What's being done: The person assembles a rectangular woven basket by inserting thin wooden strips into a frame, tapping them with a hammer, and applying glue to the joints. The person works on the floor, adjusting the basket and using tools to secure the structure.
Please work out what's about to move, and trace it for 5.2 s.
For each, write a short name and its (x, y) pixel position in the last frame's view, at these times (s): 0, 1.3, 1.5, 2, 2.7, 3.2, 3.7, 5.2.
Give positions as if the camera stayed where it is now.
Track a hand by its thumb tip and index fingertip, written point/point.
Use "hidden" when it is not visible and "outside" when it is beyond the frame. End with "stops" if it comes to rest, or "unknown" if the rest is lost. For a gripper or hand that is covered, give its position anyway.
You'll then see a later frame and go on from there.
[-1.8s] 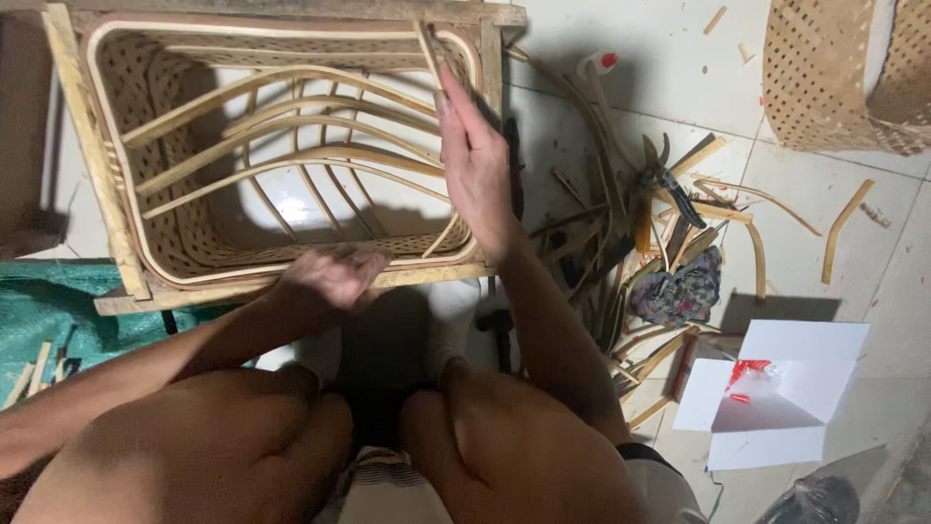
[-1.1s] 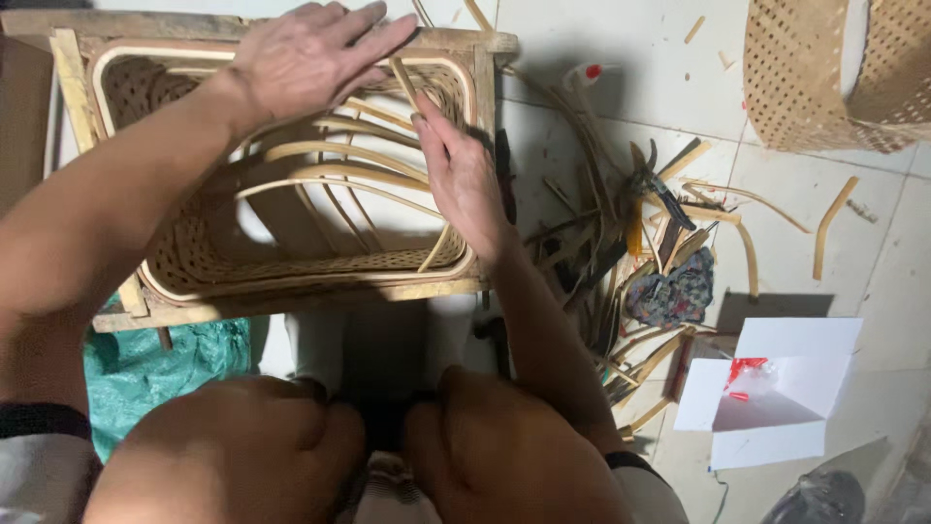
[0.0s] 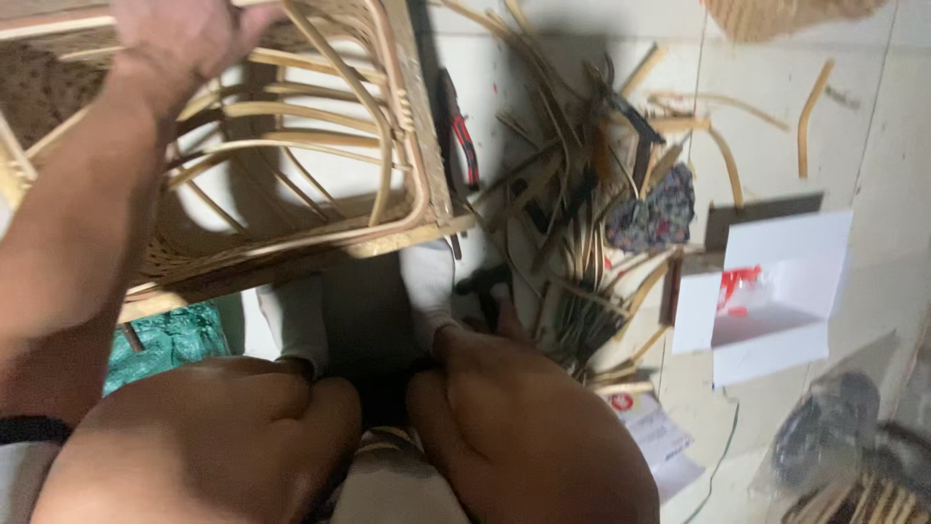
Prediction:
rectangular woven basket in wooden frame: (225, 131) (195, 153) (189, 144) (198, 158) (199, 143) (175, 146) (181, 149) (197, 150)
black-handled hammer: (486, 291) outside (449, 34) (456, 65) (389, 77) (354, 178) stops
red-handled pliers: (458, 131) (458, 131) (458, 131) (458, 131) (448, 136) (441, 139) (454, 119) (231, 49)
left hand: (278, 17)/(211, 11) (280, 30)/outside (274, 25)/outside (330, 41)/outside (322, 19)/outside (321, 29)/outside (319, 25)/outside (326, 20)/outside
right hand: (460, 391)/(466, 376) (433, 43)/(433, 40) (483, 103)/(492, 76) (457, 129)/(471, 110) (468, 197)/(463, 150) (455, 181)/(455, 145) (473, 151)/(468, 150) (333, 80)/(341, 104)

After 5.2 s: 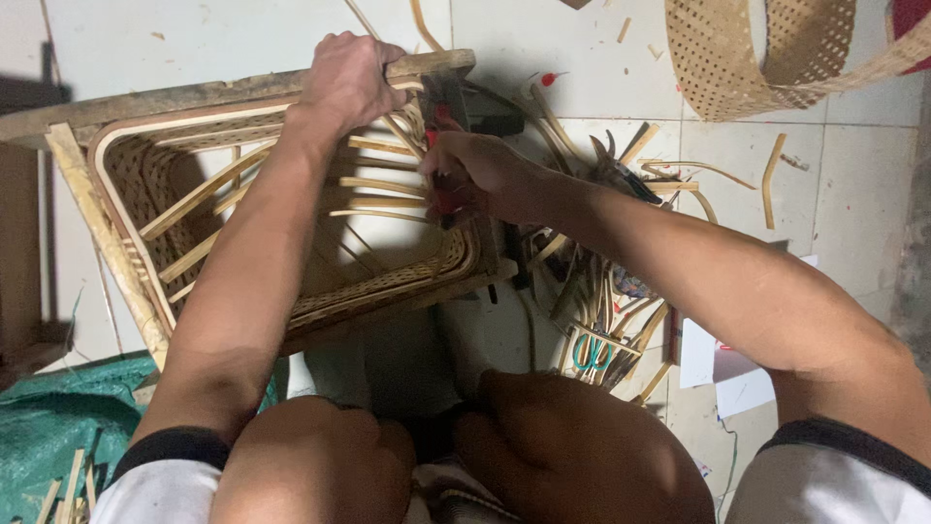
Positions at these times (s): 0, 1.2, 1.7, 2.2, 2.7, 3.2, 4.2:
red-handled pliers: (442, 146) (432, 136) (434, 139) (433, 95) (507, 118) (474, 109) (475, 105)
left hand: (403, 101)/(400, 61) (393, 110)/(394, 67) (401, 118)/(397, 65) (274, 28)/(248, 86) (240, 128)/(190, 49) (255, 115)/(201, 54) (198, 103)/(204, 114)
right hand: (436, 152)/(441, 169) (435, 168)/(429, 184) (443, 166)/(444, 188) (446, 139)/(460, 158) (503, 157)/(520, 164) (465, 133)/(489, 121) (271, 92)/(266, 114)

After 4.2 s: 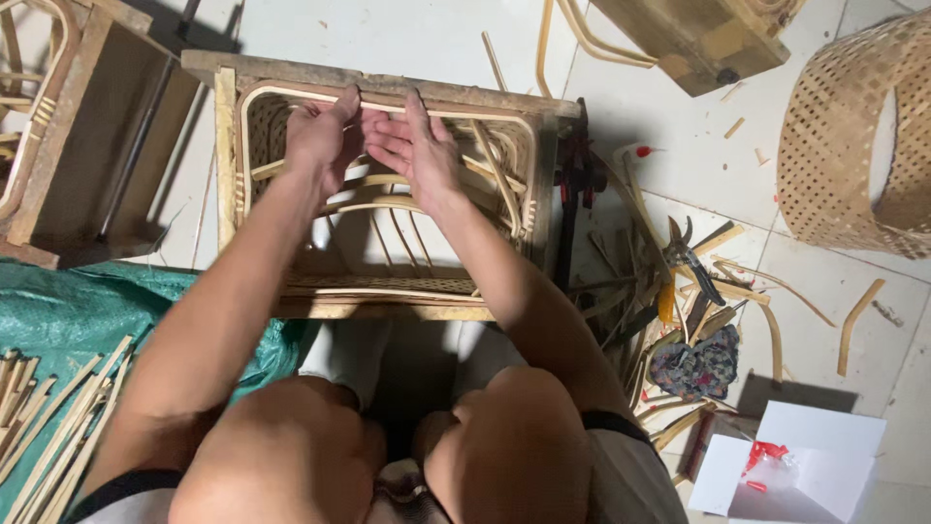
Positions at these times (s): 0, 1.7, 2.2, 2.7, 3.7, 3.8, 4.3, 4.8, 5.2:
rectangular woven basket in wooden frame: (386, 196) hidden (376, 207) (374, 194) (374, 200) (378, 201) (373, 204) (361, 192) (354, 201)
dark-bladed knife: hidden (612, 344) (624, 320) (642, 282) (442, 58) (447, 59) (623, 144) hidden hidden
right hand: (414, 102)/(400, 117) (641, 322)/(652, 319) (615, 347)/(626, 332) (644, 325)/(651, 307) (444, 47)/(445, 55) (451, 56)/(453, 64) (625, 193)/(624, 192) (621, 291)/(627, 284) (555, 242)/(568, 237)

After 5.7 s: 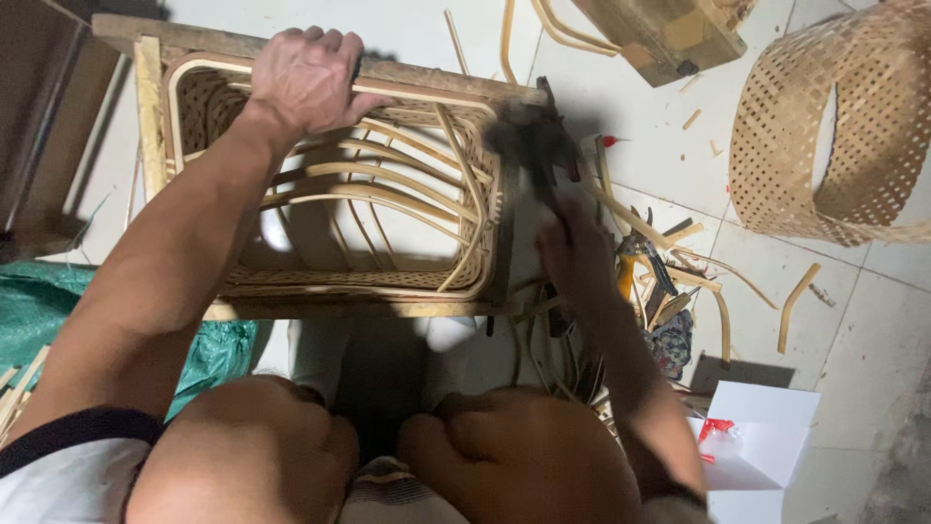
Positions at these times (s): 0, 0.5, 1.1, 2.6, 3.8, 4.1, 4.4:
rectangular woven basket in wooden frame: (332, 178) (326, 184) (323, 177) (333, 203) (335, 181) (331, 177) (336, 196)
black-handled hammer: (538, 167) (476, 106) (500, 75) (555, 237) (526, 244) stops
thin bent wooden strip: hidden hidden hidden (521, 45) (530, 226) (437, 219) (439, 215)
left hand: (388, 101)/(337, 54) (383, 101)/(330, 59) (391, 104)/(334, 55) (265, 296)/(337, 280) (314, 288)/(340, 274) (322, 283)/(341, 268) (346, 291)/(365, 266)
right hand: (551, 216)/(546, 203) (500, 140)/(497, 110) (513, 121)/(511, 116) (541, 263)/(545, 254) (594, 127)/(582, 125) (432, 116)/(430, 84) (435, 120)/(422, 106)

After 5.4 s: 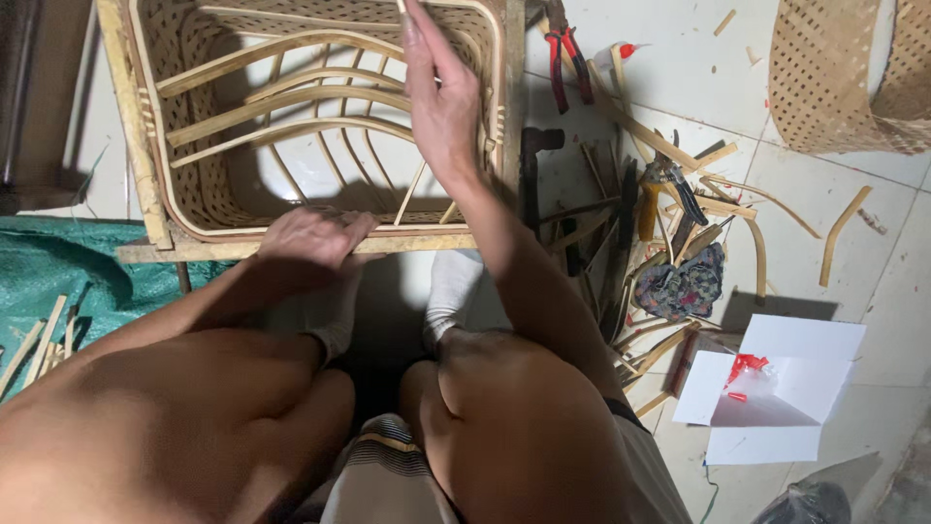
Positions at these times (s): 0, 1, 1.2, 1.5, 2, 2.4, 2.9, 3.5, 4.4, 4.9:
rectangular woven basket in wooden frame: (320, 116) (316, 114) (327, 111) (322, 110) (338, 132) (338, 84) (337, 109) (346, 104) (346, 114) (348, 133)
thin bent wooden strip: (429, 131) (425, 121) (436, 119) (424, 101) (466, 83) stops
thin bent wooden strip: hidden hidden hidden hidden outside (500, 68) (388, 105) (396, 126) (432, 106) (432, 106)
left hand: (367, 259)/(358, 220) (371, 29)/outside (353, 17)/outside (352, 20)/outside (354, 33)/outside (332, 44)/outside (312, 218)/(330, 223) (316, 31)/(335, 10) (287, 114)/(289, 71) (255, 252)/(274, 215)
right hand: (411, 42)/(411, 2) (408, 56)/(404, 37) (412, 49)/(407, 27) (411, 33)/outside outside outside (375, 45)/outside (372, 64)/(366, 30) outside outside

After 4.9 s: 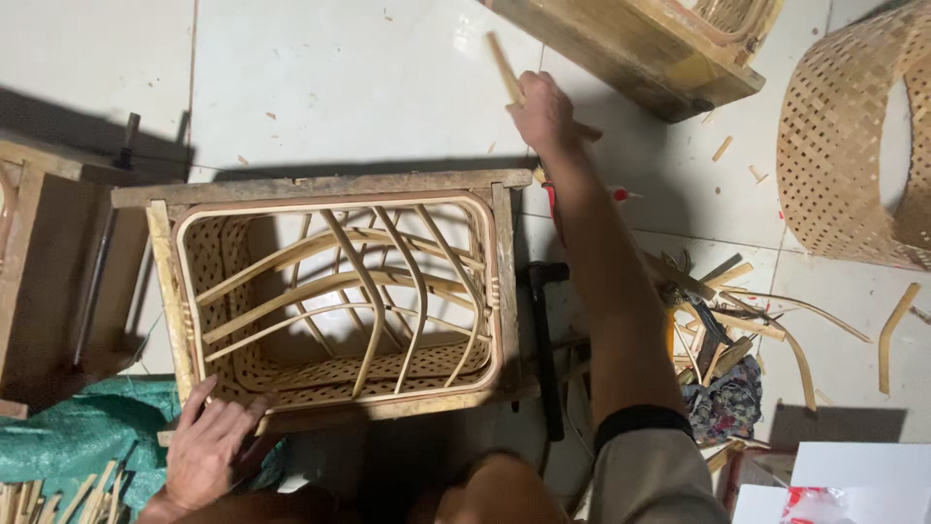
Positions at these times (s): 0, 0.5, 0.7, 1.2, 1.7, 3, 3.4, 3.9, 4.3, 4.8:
rectangular woven basket in wooden frame: (337, 298) (335, 281) (347, 284) (351, 282) (337, 315) (367, 285) (370, 291) (353, 293) (347, 286) (327, 290)
thin bent wooden strip: (521, 96) (447, 182) (356, 292) (341, 294) (341, 302) (351, 310) stops
thin bent wooden strip: hidden hidden hidden hidden hidden (514, 85) (534, 13) (325, 263) (298, 274) (285, 294)
left hand: (243, 432)/(262, 395) (286, 435)/(283, 392) (274, 422)/(283, 391) (269, 425)/(284, 395) (231, 270)/(230, 234) (284, 438)/(282, 408) (278, 438)/(274, 406) (271, 447)/(265, 407) (273, 460)/(258, 428) (250, 445)/(236, 416)
right hand: (508, 109)/(522, 97) (448, 153)/(432, 131) (316, 254)/(318, 211) (313, 265)/(312, 223) (310, 275)/(308, 239) (518, 65)/(521, 87) outside (298, 236)/(291, 205) (272, 238)/(266, 192) (243, 250)/(238, 210)

